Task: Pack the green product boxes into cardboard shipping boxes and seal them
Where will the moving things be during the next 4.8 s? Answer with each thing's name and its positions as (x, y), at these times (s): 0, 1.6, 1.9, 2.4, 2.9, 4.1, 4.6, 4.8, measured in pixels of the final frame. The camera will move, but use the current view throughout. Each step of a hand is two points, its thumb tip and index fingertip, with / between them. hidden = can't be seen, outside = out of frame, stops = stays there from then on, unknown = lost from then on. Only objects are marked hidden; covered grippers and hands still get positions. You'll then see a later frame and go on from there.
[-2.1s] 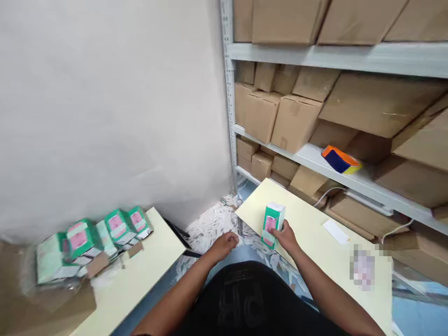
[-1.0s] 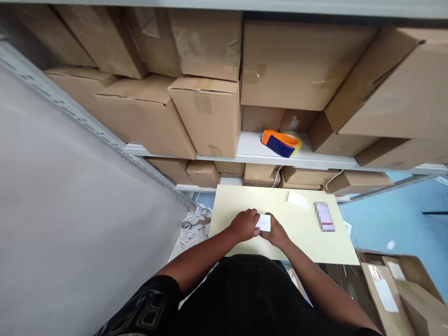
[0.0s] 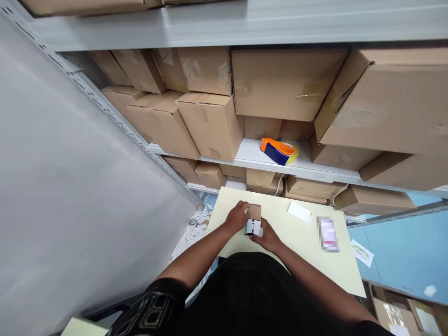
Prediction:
green and white product box: (254, 224) (257, 228) (255, 228) (254, 227) (256, 225) (255, 235) stops
pale blue-white bottle: hidden (254, 235) (253, 234) (244, 218) (235, 209) (255, 208) (262, 214) (259, 220)
left hand: (248, 212)/(250, 207) (249, 243)/(249, 237) (249, 241)/(250, 232) (239, 224)/(240, 211) (215, 202)/(216, 202) (260, 212)/(253, 201) (270, 217)/(259, 205) (263, 221)/(256, 209)
right hand: (252, 236)/(255, 218) (252, 243)/(254, 225) (252, 248)/(254, 225) (250, 234)/(254, 217) (256, 232)/(262, 212) (261, 236)/(263, 219) (275, 242)/(273, 219) (273, 238)/(263, 224)

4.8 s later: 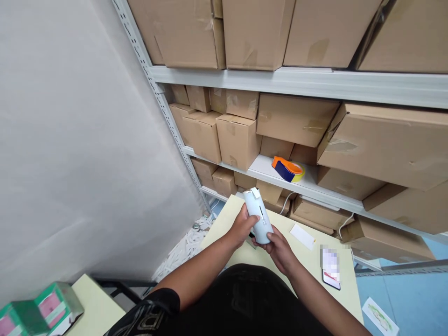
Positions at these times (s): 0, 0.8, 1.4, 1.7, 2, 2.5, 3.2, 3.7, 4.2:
green and white product box: (251, 241) (251, 241) (251, 241) (251, 241) (252, 237) (253, 231) (254, 227) (258, 226) (258, 229)
pale blue-white bottle: (258, 216) (222, 218) (230, 220) (235, 221) (247, 229) (268, 244) (265, 225) (260, 229) (256, 234)
left hand: (261, 214)/(257, 206) (224, 219)/(226, 212) (232, 225)/(235, 213) (238, 229)/(239, 211) (246, 239)/(251, 219) (249, 238)/(257, 220) (253, 219)/(254, 225) (255, 223)/(257, 229) (254, 224)/(255, 224)
right hand: (267, 231)/(261, 222) (224, 234)/(227, 226) (223, 238)/(234, 226) (245, 226)/(252, 217) (253, 214)/(261, 205) (275, 227)/(283, 224) (265, 223)/(281, 218) (253, 230)/(264, 223) (259, 238)/(266, 228)

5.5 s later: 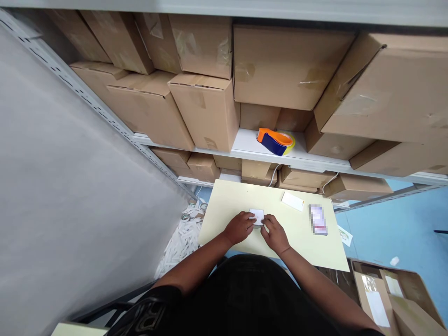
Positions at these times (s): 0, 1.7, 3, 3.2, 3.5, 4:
green and white product box: (257, 218) (233, 189) stops
orange and blue tape dispenser: (276, 142) (276, 142) (278, 213) (282, 219) (287, 223) (293, 229)
left hand: (253, 226)/(258, 222) (230, 199)/(227, 185) (222, 224)/(224, 222) (227, 229)/(229, 227) (244, 241)/(245, 239) (236, 272)/(238, 267)

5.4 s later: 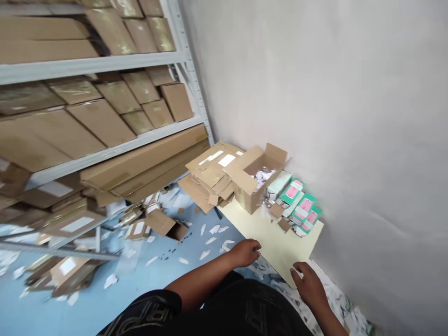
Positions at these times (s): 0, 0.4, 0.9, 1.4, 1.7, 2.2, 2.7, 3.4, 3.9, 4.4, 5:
cardboard shipping box with white labels: (223, 162) (223, 162) (216, 165) (217, 165) (202, 148) (202, 143) (289, 213) outside outside outside outside
left hand: (259, 255)/(261, 251) (212, 214)/(214, 212) (199, 167)/(197, 162) (201, 162)/(203, 161) (181, 147)/(184, 147) (171, 153)/(183, 153) (220, 207)/(235, 200) outside outside unknown
right hand: (292, 269)/(292, 269) (257, 242)/(259, 246) (221, 216)/(224, 221) (226, 223)/(228, 229) (222, 220)/(225, 225) (231, 188)/(240, 187) (298, 257)/(296, 239) outside outside unknown

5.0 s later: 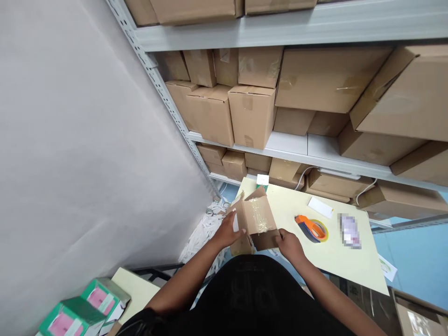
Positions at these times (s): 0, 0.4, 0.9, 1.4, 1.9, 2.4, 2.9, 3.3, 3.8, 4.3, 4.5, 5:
cardboard shipping box with white labels: (253, 220) (247, 226) (245, 231) (254, 229) (236, 250) (274, 235) (274, 229) (269, 224) (271, 220) (276, 219) (275, 221) (270, 216)
left hand: (244, 233)/(237, 211) (230, 266)/(229, 239) (220, 241)/(221, 224) (236, 231)/(237, 232) (228, 231)/(228, 234) (261, 217)/(260, 204) (252, 226)/(252, 209) (247, 228)/(250, 210) (249, 210)/(256, 209) (259, 238)/(261, 219) (258, 231)/(259, 225) (254, 218)/(255, 215)
right hand: (278, 237)/(278, 240) (263, 247)/(264, 245) (259, 246)/(262, 243) (278, 233)/(278, 226) (280, 242)/(282, 231) (300, 227)/(300, 229) (294, 219)/(293, 222) (289, 216)/(293, 217) (293, 212)/(292, 213) (294, 209)/(296, 206) (291, 211)/(292, 207) (293, 209)/(290, 207)

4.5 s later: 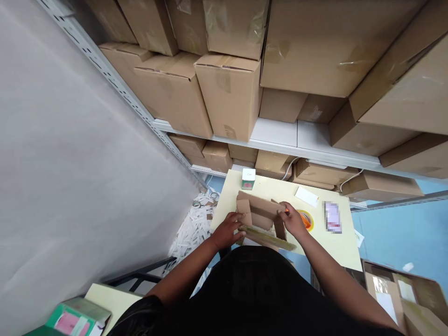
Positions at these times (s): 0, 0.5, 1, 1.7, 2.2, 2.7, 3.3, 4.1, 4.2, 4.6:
orange and blue tape dispenser: (306, 220) (306, 220) (306, 220) (298, 215) (270, 217) (260, 215) (270, 214) (267, 212) (268, 212) (300, 223)
cardboard shipping box with white labels: (262, 222) (257, 218) (254, 216) (258, 216) (253, 220) (249, 222) (251, 220) (255, 219) (255, 220) (259, 216)
left hand: (245, 235)/(246, 228) (240, 221)/(241, 217) (242, 214)/(245, 203) (248, 213)/(253, 211) (248, 203)/(251, 207) (240, 202)/(242, 209) (233, 201)/(232, 199) (244, 209)/(248, 197) stops
right hand: (279, 210)/(279, 204) (282, 208)/(278, 206) (270, 219)/(270, 213) (298, 224)/(300, 222) (272, 219)/(277, 224) (260, 215)/(271, 221) (266, 210)/(275, 217) (261, 208)/(269, 207) (262, 208)/(271, 210) (296, 217)/(307, 226)

